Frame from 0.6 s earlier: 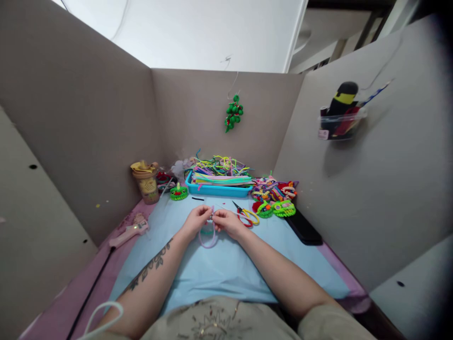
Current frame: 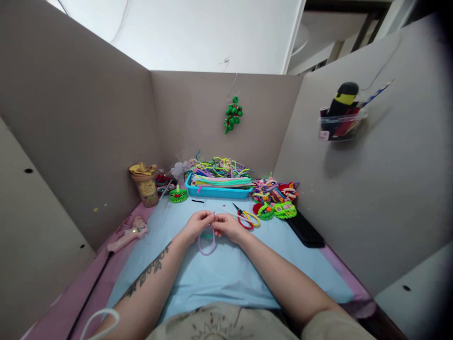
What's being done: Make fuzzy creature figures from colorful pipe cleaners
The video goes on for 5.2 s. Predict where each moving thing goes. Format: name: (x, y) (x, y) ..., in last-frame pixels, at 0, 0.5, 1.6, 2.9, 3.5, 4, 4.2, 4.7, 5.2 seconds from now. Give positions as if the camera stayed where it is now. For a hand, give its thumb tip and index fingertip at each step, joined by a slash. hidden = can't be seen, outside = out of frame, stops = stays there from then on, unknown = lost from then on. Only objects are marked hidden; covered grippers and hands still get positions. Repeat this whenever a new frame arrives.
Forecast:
lilac pipe cleaner: (206, 242) (204, 248) (222, 211) (225, 208) (223, 201) (225, 210) (225, 207) stops
left hand: (216, 215)/(214, 222) (218, 221)/(214, 226) (210, 215)/(210, 201) (212, 221)/(211, 221) (211, 217)/(212, 218) (214, 221)/(215, 220) (214, 218)/(214, 219) (210, 215)/(209, 214) (208, 214)/(203, 213)
right hand: (211, 225)/(213, 226) (216, 217)/(215, 216) (236, 200)/(236, 202) (240, 198)/(241, 201) (241, 198)/(242, 201) (239, 198)/(240, 201) stops

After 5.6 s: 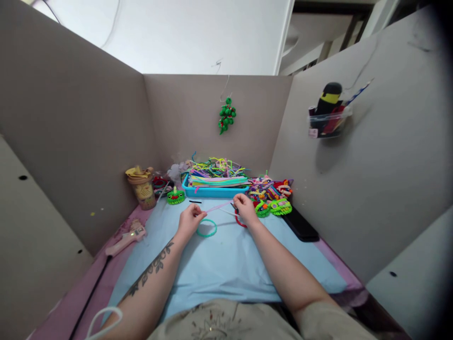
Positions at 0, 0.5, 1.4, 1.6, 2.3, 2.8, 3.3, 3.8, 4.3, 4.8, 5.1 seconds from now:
left hand: (206, 213)/(200, 214) (208, 215)/(208, 209) (212, 217)/(212, 219) (212, 218)/(212, 219) (211, 218)/(213, 212) (210, 218)/(210, 217) (210, 219)/(212, 220) (210, 216)/(211, 213) (203, 210)/(203, 211) (204, 212)/(204, 216) (203, 211)/(203, 215)
right hand: (234, 198)/(235, 201) (230, 202)/(231, 204) (228, 203)/(229, 206) (227, 204)/(228, 206) (226, 204)/(227, 207) (226, 205)/(226, 208) (228, 205)/(227, 207) (229, 202)/(230, 204) (235, 199)/(234, 201) stops

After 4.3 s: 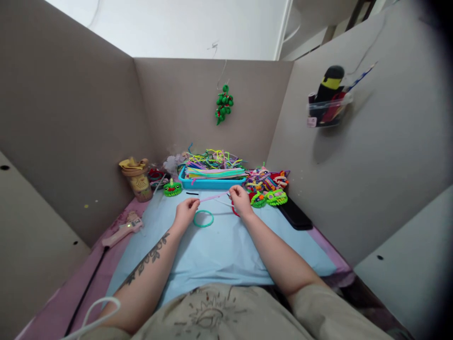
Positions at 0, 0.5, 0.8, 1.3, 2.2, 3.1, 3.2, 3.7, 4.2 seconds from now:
lilac pipe cleaner: (212, 198) (213, 198) (212, 198) (208, 195) (189, 203) (194, 200) (194, 201) (193, 198) (196, 200)
red and yellow scissors: (235, 207) (235, 207) (235, 207) (235, 207) (237, 206) (214, 203) (211, 209) (212, 214) (211, 217)
left hand: (199, 202)/(199, 202) (200, 203)/(201, 207) (199, 203)/(199, 207) (204, 204)/(200, 192) (192, 194)/(193, 198) (196, 196)/(199, 201) (195, 196)/(198, 201) (196, 196)/(198, 197) (200, 200)/(201, 200)
right hand: (231, 190)/(230, 192) (232, 189)/(231, 191) (232, 189)/(232, 191) (226, 193)/(228, 195) (236, 208)/(238, 204) (217, 203)/(217, 204) (213, 209)/(215, 211) (219, 204)/(209, 221) (216, 203)/(207, 226)

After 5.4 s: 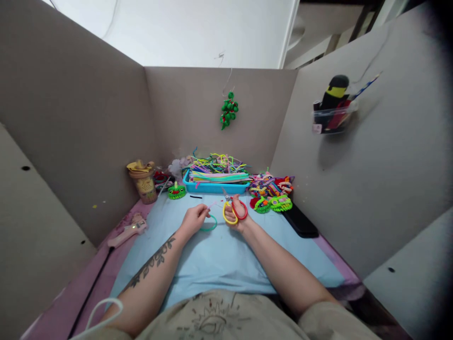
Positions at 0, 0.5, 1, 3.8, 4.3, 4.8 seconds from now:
lilac pipe cleaner: (206, 212) (204, 210) (206, 207) (199, 209) (212, 222) (214, 216)
lilac pipe cleaner: hidden hidden hidden (112, 152) (183, 176) (221, 188)
bundle of pastel pipe cleaners: (219, 178) (219, 178) (219, 178) (219, 178) (173, 219) (206, 178)
left hand: (208, 211)/(209, 216) (205, 209)/(206, 214) (204, 208)/(206, 210) (203, 208)/(206, 209) (211, 221)/(215, 223) (212, 216)/(216, 217)
right hand: (235, 194)/(230, 211) (242, 210)/(243, 207) (229, 209)/(227, 208) (116, 148)/(106, 153) (195, 209)/(190, 204) (221, 176)/(219, 168)

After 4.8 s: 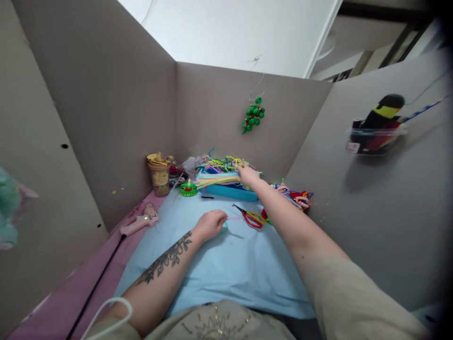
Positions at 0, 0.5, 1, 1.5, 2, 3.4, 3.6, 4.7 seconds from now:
lilac pipe cleaner: (228, 219) (215, 202) (209, 208) (209, 212) (212, 214) (235, 211) (235, 211) (215, 231)
lilac pipe cleaner: (245, 193) (263, 205) (206, 195) (200, 189) (204, 190) (247, 200) (249, 201) (231, 211)
left hand: (226, 219)/(229, 221) (218, 204)/(219, 206) (211, 201)/(211, 201) (207, 198)/(208, 196) (211, 201)/(212, 198) (230, 217)/(230, 223) (231, 218)/(231, 223) (229, 213)/(228, 220)
right hand: (238, 180)/(236, 171) (233, 162)/(230, 164) (213, 230)/(205, 230) (215, 231)/(214, 224) (215, 230)/(216, 225) (236, 209)/(235, 209) (241, 205)/(239, 206) (227, 209)/(228, 213)

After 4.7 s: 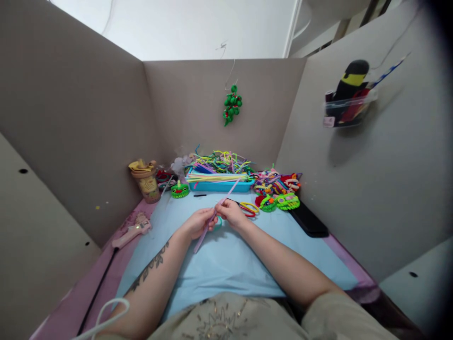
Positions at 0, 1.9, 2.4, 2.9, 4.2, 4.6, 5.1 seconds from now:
lilac pipe cleaner: (206, 230) (198, 219) (205, 213) (205, 212) (208, 215) (197, 212) (192, 209)
lilac pipe cleaner: (219, 207) (200, 195) (214, 200) (208, 208) (205, 211) (196, 209) (197, 205)
red and yellow scissors: (246, 209) (230, 207) (229, 210) (233, 207) (243, 207) stops
left hand: (217, 210)/(218, 216) (201, 198)/(202, 202) (211, 205)/(212, 213) (212, 205)/(212, 213) (200, 199)/(199, 200) (190, 192)/(190, 196) (200, 198)/(199, 193)
right hand: (215, 206)/(218, 210) (226, 212)/(230, 210) (222, 213)/(226, 214) (226, 209)/(228, 212) (212, 218)/(213, 223) (209, 220)/(206, 220) (212, 219)/(207, 217)

